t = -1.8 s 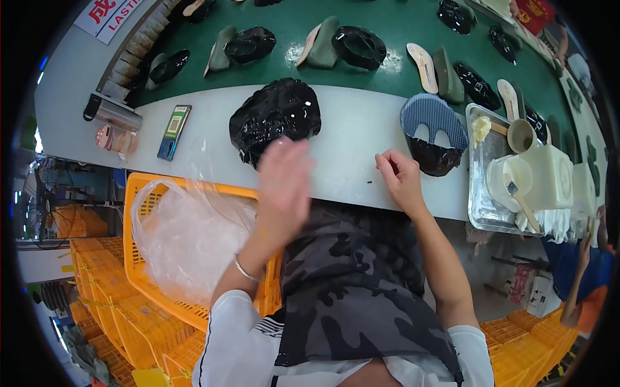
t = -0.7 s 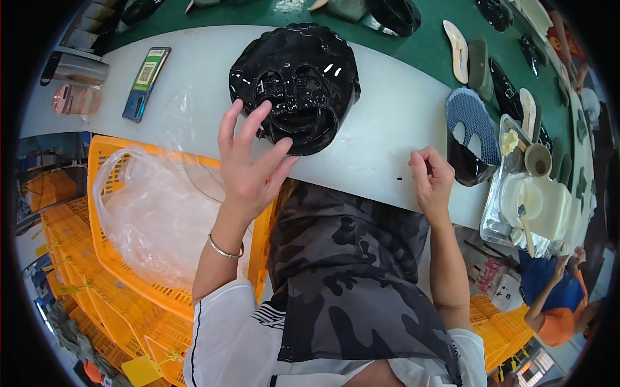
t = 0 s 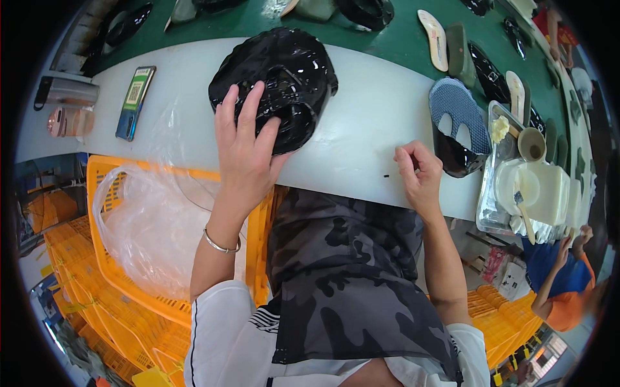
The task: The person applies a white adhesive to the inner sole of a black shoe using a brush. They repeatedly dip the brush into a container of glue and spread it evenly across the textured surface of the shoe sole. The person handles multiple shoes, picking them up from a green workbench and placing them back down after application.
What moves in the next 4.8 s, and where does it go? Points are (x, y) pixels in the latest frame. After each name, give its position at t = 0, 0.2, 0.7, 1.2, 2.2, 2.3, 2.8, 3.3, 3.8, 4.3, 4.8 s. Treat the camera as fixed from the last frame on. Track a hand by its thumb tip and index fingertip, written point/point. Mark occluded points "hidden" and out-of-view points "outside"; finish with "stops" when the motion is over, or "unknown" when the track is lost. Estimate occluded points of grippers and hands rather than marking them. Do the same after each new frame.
glossy black shoe upper with checked lining: (275, 89) (276, 80) (284, 88) (302, 89) (262, 95) (279, 106) (193, 100) (309, 118) (382, 124) stops
glossy black shoe upper with checked lining: hidden hidden hidden hidden hidden hidden (305, 90) (305, 90) (296, 81) (277, 83) (215, 82)
left hand: (289, 145)/(276, 122) (287, 142)/(269, 119) (293, 143)/(284, 122) (306, 129)/(279, 107) (235, 151)/(238, 124) (242, 155)/(250, 131) (168, 147)/(162, 125) (269, 122)/(282, 111) (318, 156)/(317, 131) (284, 150)/(277, 133) (230, 132)/(215, 118)
right hand: (399, 150)/(402, 159) (397, 150)/(400, 158) (381, 150)/(387, 156) (380, 152)/(386, 158) (384, 154)/(387, 155) (385, 154)/(387, 156) (386, 154)/(389, 157) (386, 172)/(382, 158) (420, 145)/(401, 127) (420, 153)/(404, 128) (424, 152)/(405, 133)

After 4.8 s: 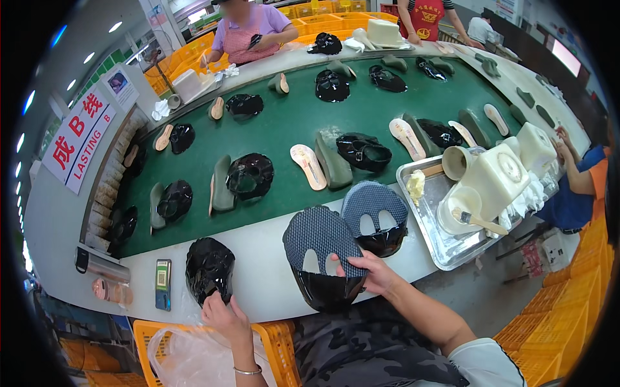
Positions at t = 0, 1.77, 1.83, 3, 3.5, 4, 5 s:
glossy black shoe upper with checked lining: (325, 256) (329, 254) (331, 254) (326, 278) (347, 285) (387, 268) (427, 268)
glossy black shoe upper with checked lining: (210, 271) (195, 272) (191, 271) (196, 283) stops
wooden-handled glue brush: (482, 223) (482, 223) (482, 223) (482, 223) (475, 219) (479, 206) (494, 199)
left hand: (232, 299)/(219, 292) (214, 299)/(207, 294) (206, 300)/(199, 296) (328, 292)/(330, 291) (348, 299)/(350, 299) (378, 275)/(394, 261) (419, 273)/(436, 260)
right hand: (352, 257)/(336, 253) (352, 253)/(336, 251) (353, 255)/(337, 252) (472, 252)/(466, 246) (482, 221)/(481, 213) (488, 201)/(485, 199) (496, 198)/(492, 192)

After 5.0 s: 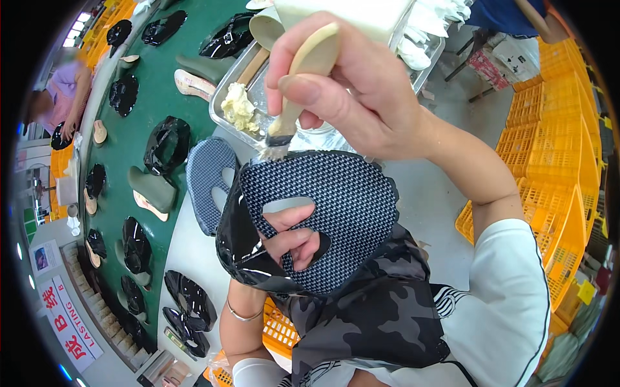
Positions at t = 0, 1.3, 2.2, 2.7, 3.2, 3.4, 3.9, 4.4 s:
glossy black shoe upper with checked lining: (305, 221) (259, 204) (274, 188) (271, 204) (260, 223) (265, 225) (284, 199) (242, 193)
wooden-handled glue brush: (298, 89) (356, 73) (371, 97) (368, 127) (426, 186) (433, 175) (376, 124) (363, 8)
left hand: (297, 234)/(311, 200) (263, 213)/(262, 188) (282, 194)/(275, 161) (283, 190)/(264, 159) (280, 192)/(269, 177) (274, 192)/(269, 165) (281, 196)/(282, 172) (254, 208)/(256, 180)
right hand: (290, 89)/(284, 75) (396, 38)/(381, 27) (372, 83)/(369, 62) (355, 127)/(366, 97) (425, 179)/(430, 133) (429, 181)/(449, 131) (354, 129)/(374, 97) outside

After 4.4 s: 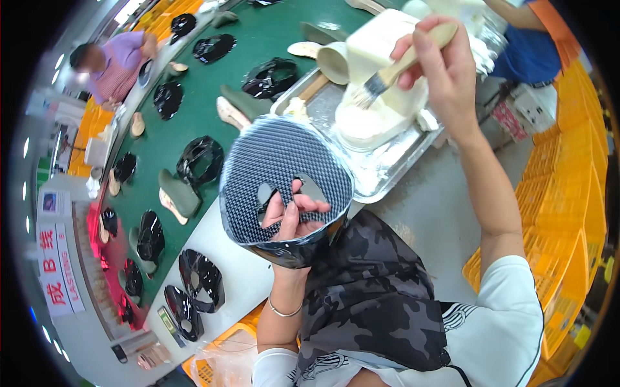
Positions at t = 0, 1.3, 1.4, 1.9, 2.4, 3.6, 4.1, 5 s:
glossy black shoe upper with checked lining: (286, 189) (193, 245) (199, 240) (217, 242) stops
glossy black shoe upper with checked lining: (201, 281) (201, 281) (201, 281) (201, 281) (205, 284) (294, 222) (338, 226) (318, 221)
wooden-handled glue brush: (402, 66) (375, 37) (373, 35) (386, 34) (387, 37) (364, 118) (359, 133) (368, 125)
left hand: (292, 204)/(298, 182) (200, 257)/(193, 242) (202, 253)/(199, 238) (221, 264)/(208, 247) (198, 312)/(187, 292) (283, 236)/(289, 214) (333, 227)/(349, 208) (312, 225)/(321, 193)
right hand: (418, 33)/(414, 26) outside/(374, 0) outside/(374, 2) outside (397, 0)/outside (372, 106)/(370, 104) (352, 139)/(346, 113) (385, 108)/(373, 97)

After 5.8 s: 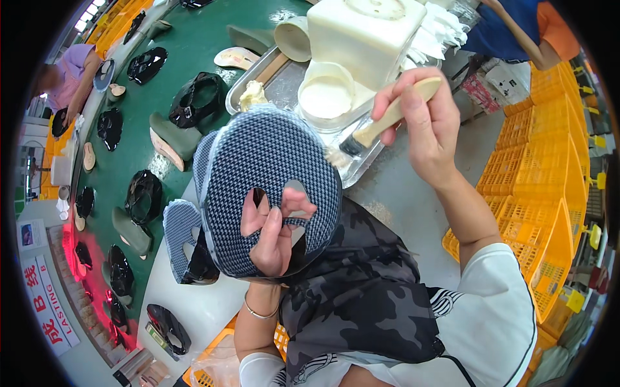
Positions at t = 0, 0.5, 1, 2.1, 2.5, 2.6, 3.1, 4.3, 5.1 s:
glossy black shoe upper with checked lining: (271, 193) (283, 179) (283, 169) (325, 170) (342, 173) (340, 176) (281, 180) (232, 24) (230, 42)
wooden-handled glue brush: (383, 121) (381, 116) (379, 132) (399, 108) (367, 100) (369, 104) (362, 103) hidden (370, 97)
left hand: (275, 214)/(266, 179) (284, 189)/(281, 165) (289, 174)/(275, 143) (304, 197)/(301, 178) (315, 206)/(328, 186) (313, 206)/(317, 181) (278, 197)/(274, 178) (326, 196)/(326, 183) (340, 218)/(338, 210)
right hand: (409, 88)/(398, 83) (392, 96)/(394, 81) (377, 131)/(390, 105) (424, 100)/(428, 88) (380, 93)/(382, 89) (374, 100)/(376, 93) (395, 112)/(386, 103) (251, 29)/(260, 21) (289, 177)/(288, 162)

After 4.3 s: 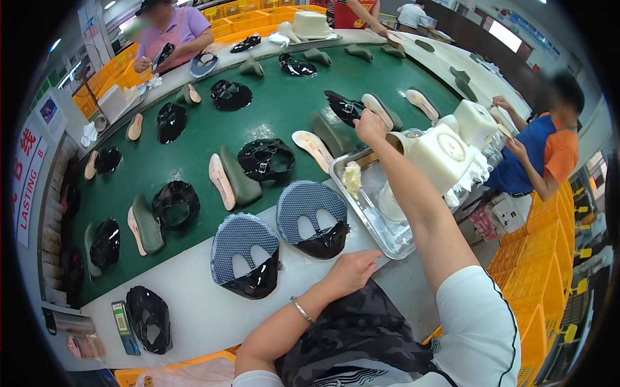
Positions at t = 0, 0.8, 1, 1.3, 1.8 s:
glossy black shoe upper with checked lining: (344, 107) (348, 124) stops
glossy black shoe upper with checked lining: (313, 219) (313, 219) (313, 219) (316, 215) (382, 70)
left hand: (376, 265)/(379, 256) (380, 285)/(379, 279) (378, 284)/(377, 278) (380, 284)/(380, 275) (381, 281)/(383, 273)
right hand: (355, 120)/(363, 118) (359, 241)/(353, 232) (349, 228)/(342, 230) (348, 208)/(344, 204) (387, 81)/(400, 79)

